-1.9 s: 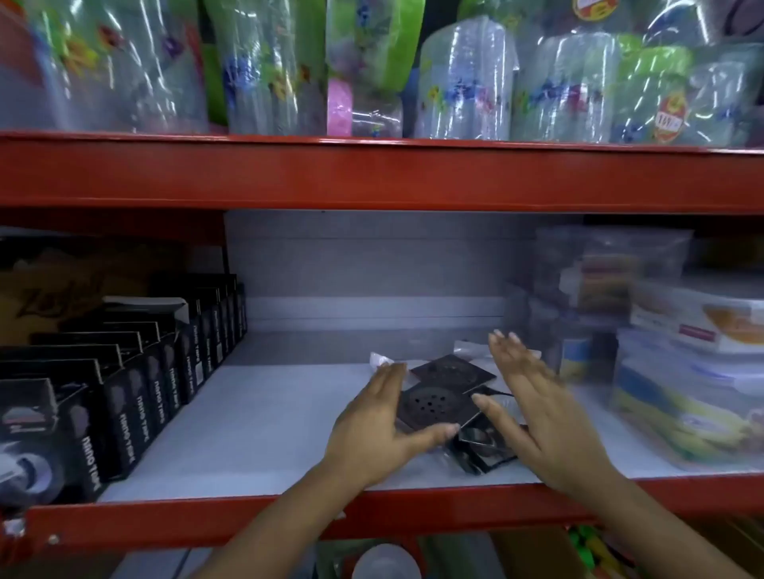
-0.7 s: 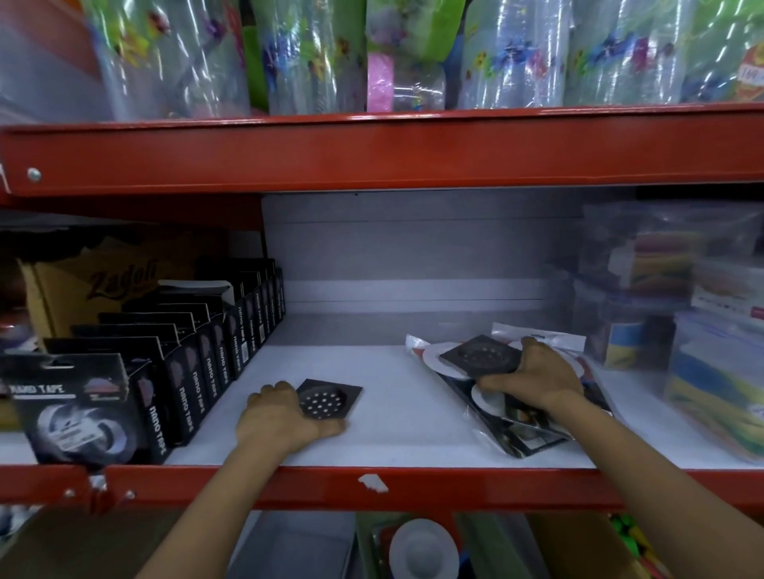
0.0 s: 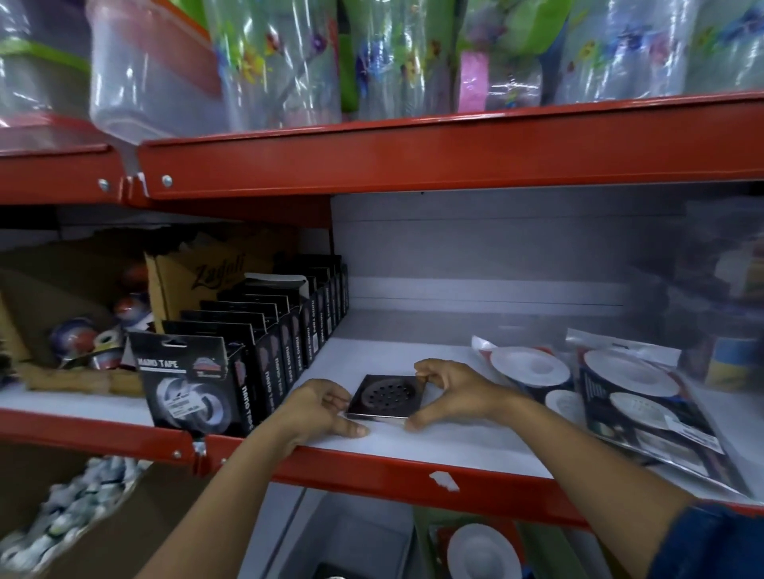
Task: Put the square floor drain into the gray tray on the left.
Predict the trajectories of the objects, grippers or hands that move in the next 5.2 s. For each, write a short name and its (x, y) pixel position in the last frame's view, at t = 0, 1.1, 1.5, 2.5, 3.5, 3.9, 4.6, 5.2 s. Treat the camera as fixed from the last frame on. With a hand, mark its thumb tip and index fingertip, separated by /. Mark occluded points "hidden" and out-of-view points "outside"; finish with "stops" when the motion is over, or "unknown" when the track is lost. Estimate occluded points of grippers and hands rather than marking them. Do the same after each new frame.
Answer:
square metal floor drain: (388, 395) (383, 397) (383, 397) (383, 397) (372, 398) (362, 388) outside outside
packaged white round floor drain: (645, 406) (624, 400) (614, 366) (550, 395) stops
left hand: (366, 436)/(352, 403) (586, 391)/(562, 402) (604, 383)/(577, 372) (508, 410)/(492, 379) (321, 454)/(309, 401) (318, 451)/(305, 398) (317, 455)/(309, 405) (313, 457)/(305, 407)
right hand: (406, 432)/(417, 368) (661, 397)/(698, 419) (657, 392)/(666, 386) (588, 420)/(585, 405) (367, 431)/(387, 396) (365, 415)/(384, 390) outside/(373, 569) outside

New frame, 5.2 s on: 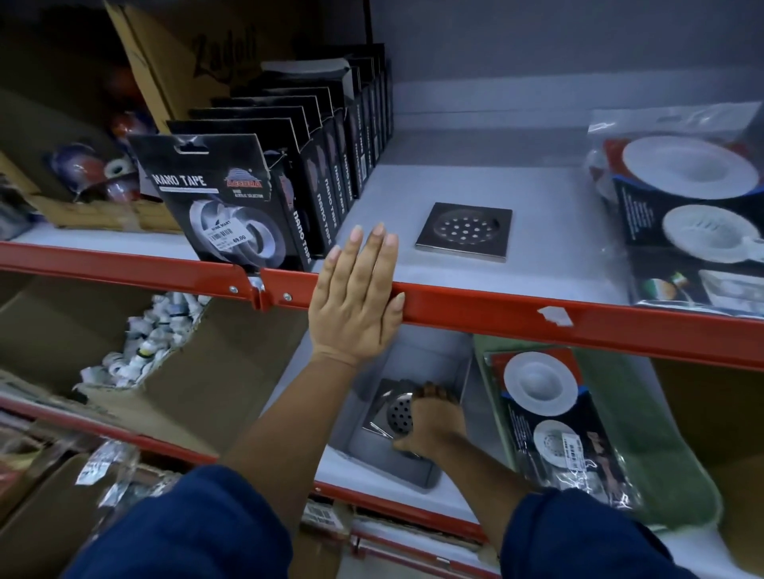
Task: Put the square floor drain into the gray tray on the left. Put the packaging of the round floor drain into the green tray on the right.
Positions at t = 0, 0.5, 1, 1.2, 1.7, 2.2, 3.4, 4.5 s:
square metal floor drain: (466, 229) (466, 229) (466, 229) (466, 229) (463, 232) (497, 281) (398, 415) hidden
square metal floor drain: (401, 413) (406, 437) (406, 437) (406, 437) (406, 437) (406, 437) hidden hidden
packaged white round floor drain: (698, 215) (698, 215) (698, 215) (698, 215) (698, 215) (698, 215) (698, 215) (724, 223)
left hand: (394, 291)/(385, 233) (392, 283)/(381, 229) (395, 287)/(383, 230) (393, 286)/(383, 229) (394, 283)/(383, 224) (394, 282)/(383, 224) (393, 279)/(387, 226) (646, 253)/(655, 263)
right hand: (392, 443)/(416, 394) (398, 453)/(424, 383) (465, 273)/(505, 191) (465, 270)/(492, 194) (470, 267)/(487, 242) (484, 375)/(523, 227) (385, 434)/(422, 389) outside

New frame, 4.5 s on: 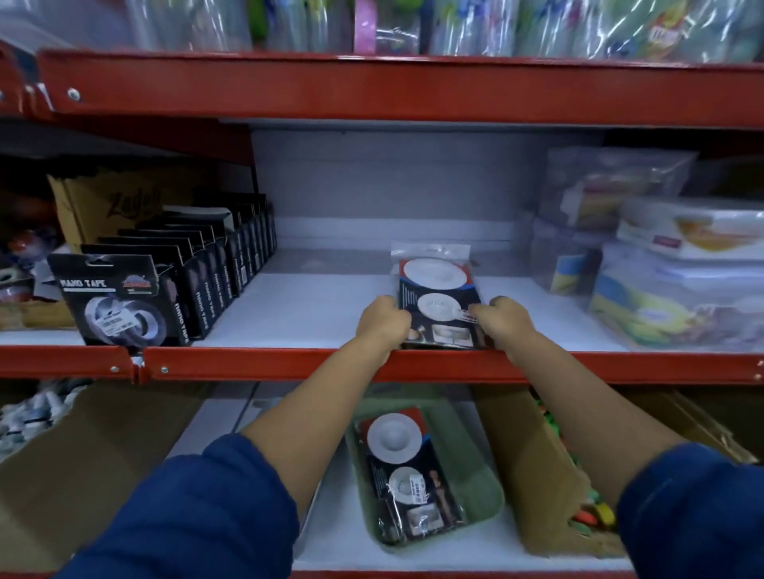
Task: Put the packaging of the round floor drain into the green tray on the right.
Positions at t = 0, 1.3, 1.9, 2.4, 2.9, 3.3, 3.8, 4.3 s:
packaged white round floor drain: (437, 300) (418, 483) (410, 473) (433, 457) stops
packaged white round floor drain: hidden (434, 313) (434, 313) (434, 313) (432, 313) (431, 295) (451, 441) (426, 489)
left hand: (401, 318)/(406, 323) (385, 536)/(381, 508) (400, 515)/(395, 495) (437, 367)/(424, 325) (401, 311)/(396, 311) (403, 302)/(406, 292) (407, 508)/(413, 454) (404, 526)/(386, 495)
right hand: (472, 307)/(479, 318) (461, 505)/(462, 494) (446, 501)/(461, 475) (459, 356)/(486, 314) (457, 313)/(462, 315) (476, 297)/(480, 284) (506, 475)/(492, 451) (468, 499)/(460, 485)

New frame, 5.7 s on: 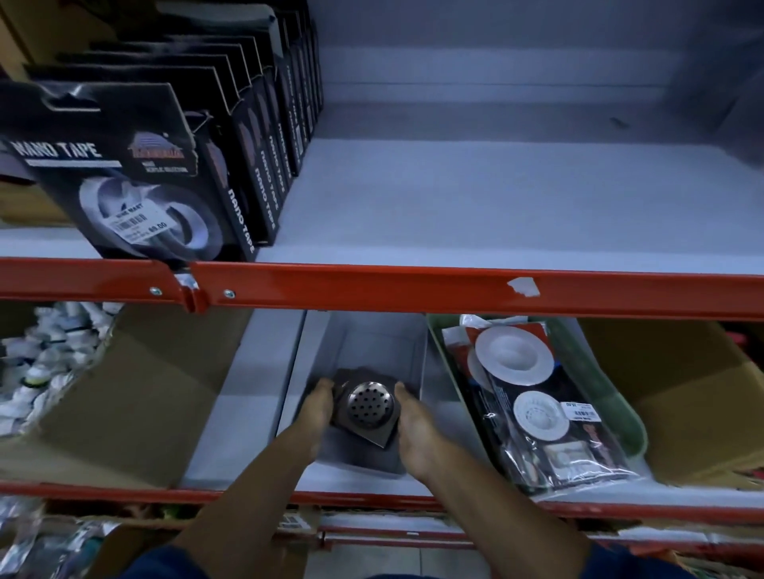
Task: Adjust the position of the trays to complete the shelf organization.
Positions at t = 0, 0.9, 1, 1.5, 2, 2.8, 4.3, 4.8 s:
square metal floor drain: (369, 405) (356, 392) stops
packaged white round floor drain: (534, 401) (534, 401) (534, 401) (534, 401) (534, 401) (534, 401) (534, 380) (536, 387)
gray plastic tray: (362, 392) (362, 392) (362, 392) (362, 392) (362, 392) (357, 383) (378, 387) (378, 387)
left hand: (331, 387)/(355, 395) (328, 365)/(351, 379) (331, 361)/(352, 375) (328, 356)/(348, 367) (328, 401)/(347, 407) (386, 381)/(406, 392) (486, 344)/(492, 373) (522, 373)/(516, 381)
right hand: (392, 376)/(382, 397) (385, 376)/(369, 387) (382, 373)/(368, 383) (386, 359)/(384, 360) (360, 346)/(359, 364) (435, 362)/(423, 369) (581, 355)/(563, 376) (580, 386)/(571, 378)

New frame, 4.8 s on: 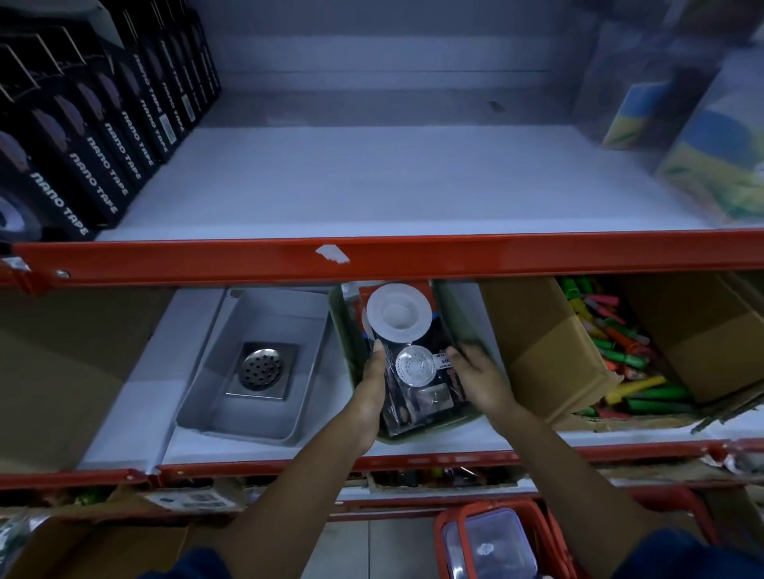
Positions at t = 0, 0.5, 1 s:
gray plastic tray: (259, 364) (255, 369) (267, 385)
green plastic tray: (415, 358) (416, 360) (412, 374)
left hand: (385, 340)/(395, 351) (276, 458)/(306, 404) (294, 454)/(319, 434)
right hand: (449, 351)/(451, 346) (399, 441)/(404, 435) (371, 459)/(381, 461)

